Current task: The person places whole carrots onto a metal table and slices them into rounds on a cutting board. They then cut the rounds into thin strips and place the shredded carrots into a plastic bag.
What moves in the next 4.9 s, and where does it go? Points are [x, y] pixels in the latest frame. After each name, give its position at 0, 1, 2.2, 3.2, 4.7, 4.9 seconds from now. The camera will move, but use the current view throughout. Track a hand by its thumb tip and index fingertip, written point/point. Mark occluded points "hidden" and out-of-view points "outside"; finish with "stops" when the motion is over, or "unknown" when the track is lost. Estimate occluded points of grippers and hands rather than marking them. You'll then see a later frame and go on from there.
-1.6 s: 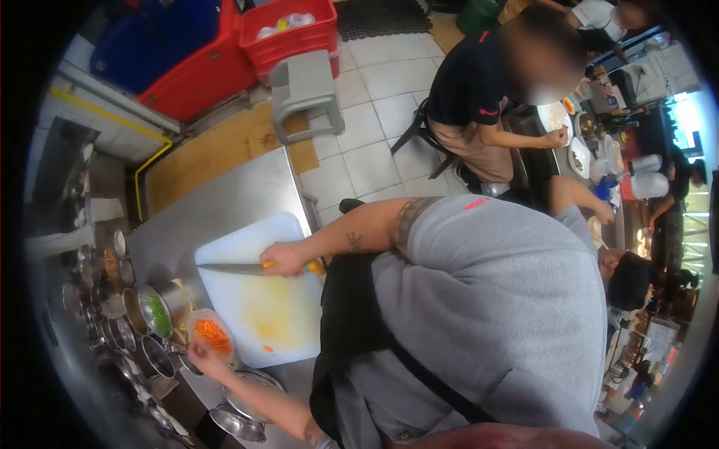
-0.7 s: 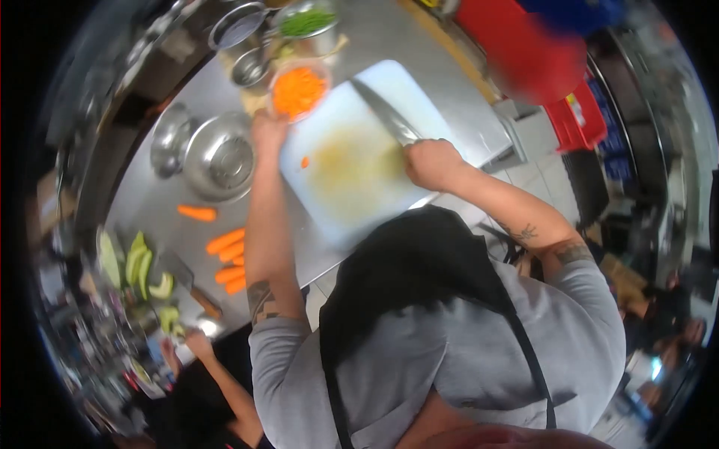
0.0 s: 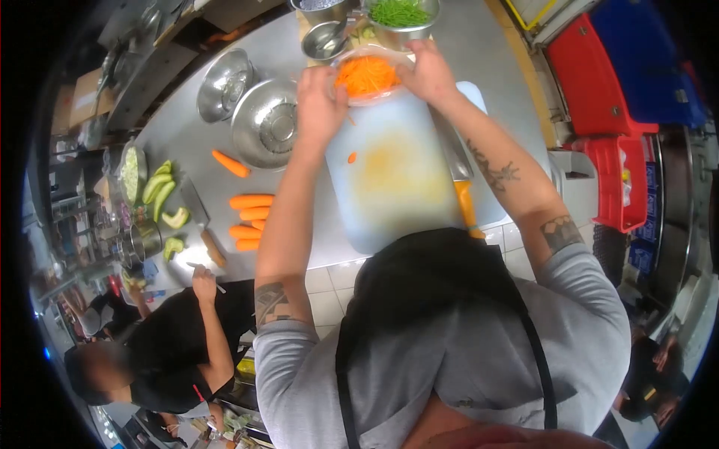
orange-handled chef's knife: [457, 171] [453, 156] [453, 160] hidden [465, 124] [466, 126]
peeled whole carrot: hidden hidden [316, 190] [411, 193] [396, 191] [392, 193]
left hand: [342, 86]/[333, 73] [360, 81]/[362, 75] [324, 195]/[320, 178] [414, 208]/[410, 192] [410, 202]/[417, 186] [405, 202]/[412, 186]
right hand: [401, 63]/[404, 54] [457, 165]/[458, 164] [462, 202]/[463, 188] [480, 159]/[494, 161] [478, 170]/[485, 157] [477, 174]/[482, 162]

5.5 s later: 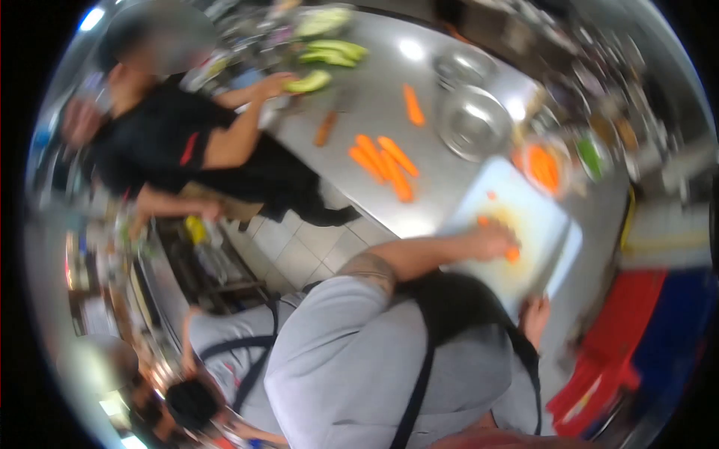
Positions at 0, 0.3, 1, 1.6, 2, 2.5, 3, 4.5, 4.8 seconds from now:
orange-handled chef's knife: [553, 278] [535, 281] [514, 293] [521, 273] [517, 274] [520, 277] [520, 287] [542, 287] [549, 260]
left hand: [506, 252]/[515, 249] [507, 252]/[525, 243] [507, 257]/[512, 252] [495, 271]/[509, 257] [495, 269]/[508, 259] [500, 256]/[513, 249] [508, 251]/[512, 242] [503, 260]/[510, 252] [503, 261]/[511, 252]
right hand: [534, 296]/[529, 299] [527, 309]/[524, 313] [514, 318]/[517, 318] [517, 303]/[520, 303] [514, 302]/[517, 299] [514, 304]/[519, 301] [513, 311]/[518, 309] [535, 314]/[544, 310] [549, 285]/[558, 281]

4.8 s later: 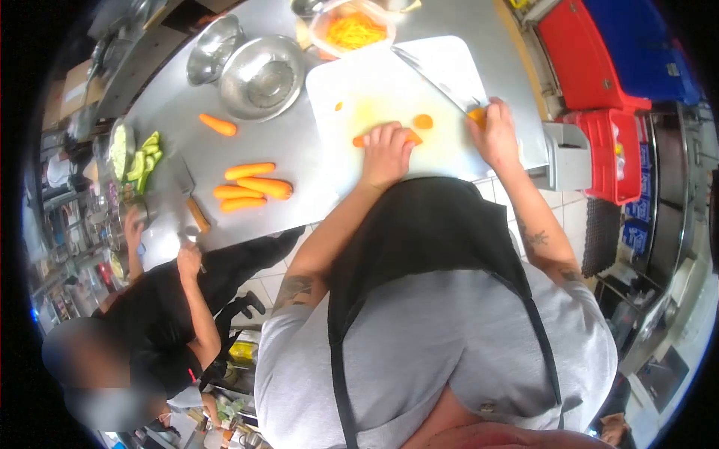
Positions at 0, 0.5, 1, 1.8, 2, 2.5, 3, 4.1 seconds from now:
orange-handled chef's knife: [453, 97] [466, 101] [466, 101] [466, 101] [466, 101] [466, 101] [452, 94] [439, 158]
peeled whole carrot: [386, 138] [402, 140] [397, 142] [399, 142] [400, 144] [400, 143] [391, 135] [390, 138]
round carrot end piece: [422, 121] [574, 221] hidden hidden hidden hidden hidden hidden
right hand: [478, 118]/[482, 106] [440, 137]/[442, 135] unknown

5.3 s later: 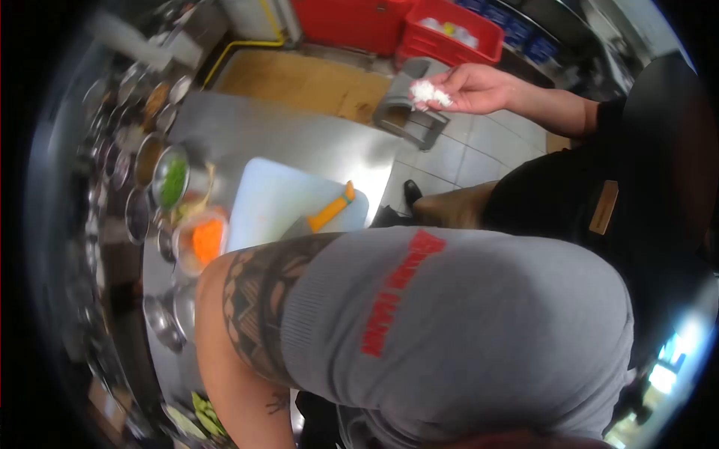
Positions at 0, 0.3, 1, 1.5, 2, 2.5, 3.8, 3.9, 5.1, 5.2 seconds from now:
orange-handled chef's knife: [309, 224] [309, 224] [325, 208] [344, 199] [372, 221] [367, 219] [369, 210] [366, 209] [374, 197] [378, 196]
left hand: [310, 267]/[301, 261] [318, 270]/[312, 264] [303, 266]/[296, 262] [302, 277]/[285, 271] [296, 288]/[283, 286] [294, 294]/[283, 292] [296, 287]/[285, 284] [296, 287]/[285, 284] unknown
right hand: [300, 419]/[291, 411] [306, 395]/[301, 388] [324, 239]/[316, 225] [350, 232]/[339, 219] [381, 246]/[369, 237] [366, 252]/[359, 240] [356, 247]/[350, 234] [352, 245]/[346, 233] [356, 232]/[352, 223] [361, 228]/[354, 221]

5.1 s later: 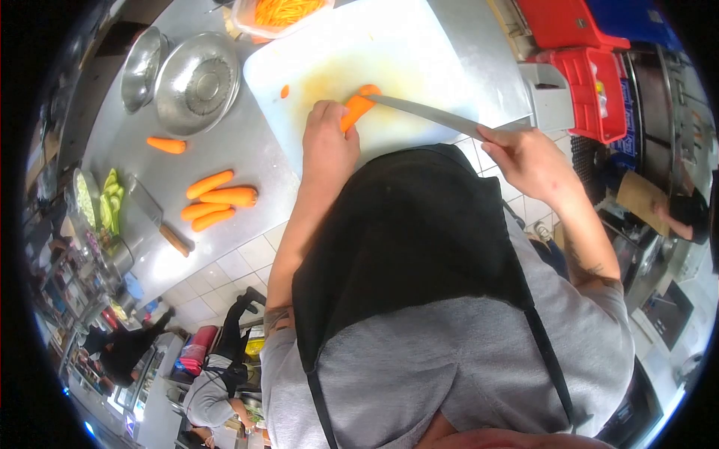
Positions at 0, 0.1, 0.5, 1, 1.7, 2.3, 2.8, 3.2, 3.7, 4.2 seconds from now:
orange-handled chef's knife: [452, 121] [456, 124] [441, 113] [433, 97] [445, 83] [444, 88] [438, 104] [429, 120] [433, 132] [431, 130]
peeled whole carrot: [356, 110] [356, 110] [355, 110] [353, 117] [347, 123] [347, 123] [351, 112] stops
small carrot scrap: [284, 91] [284, 91] [284, 91] [284, 91] [270, 101] stops
right hand: [490, 145]/[484, 134] [495, 147]/[488, 134] [481, 135]/[476, 126] [469, 119]/[464, 102] [479, 119]/[479, 98] [479, 127]/[481, 110] [466, 127]/[476, 131] [458, 138]/[465, 136] [476, 173]/[479, 159] [471, 165]/[471, 150]

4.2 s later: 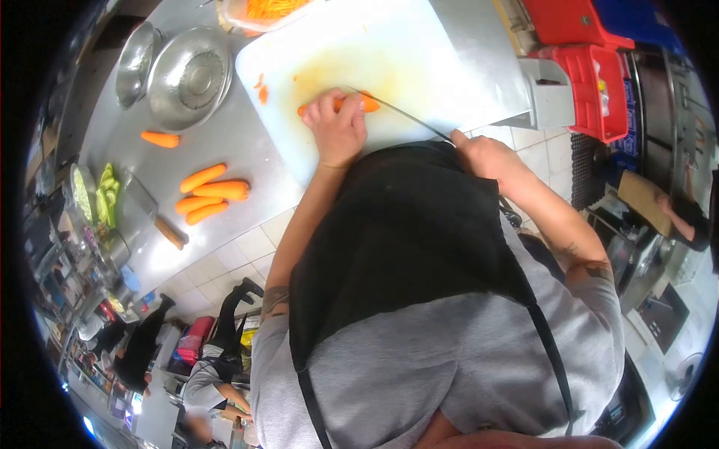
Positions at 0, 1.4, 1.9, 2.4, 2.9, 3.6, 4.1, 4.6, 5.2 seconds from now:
orange-handled chef's knife: [425, 125] [437, 136] [427, 125] [460, 118] [433, 130] [421, 125] [425, 113] [438, 100] [443, 119]
thin carrot slice: hidden hidden [369, 94] [400, 60] stops
thin carrot slice: hidden hidden hidden hidden hidden [367, 98] [371, 88] [389, 62] [398, 74]
right hand: [465, 162]/[465, 146] [477, 180]/[480, 164] [455, 151]/[458, 140] [484, 136]/[490, 141] [471, 172]/[476, 160] [457, 157]/[454, 140] [454, 126]/[468, 135] [460, 121]/[472, 129] [467, 135]/[480, 145]

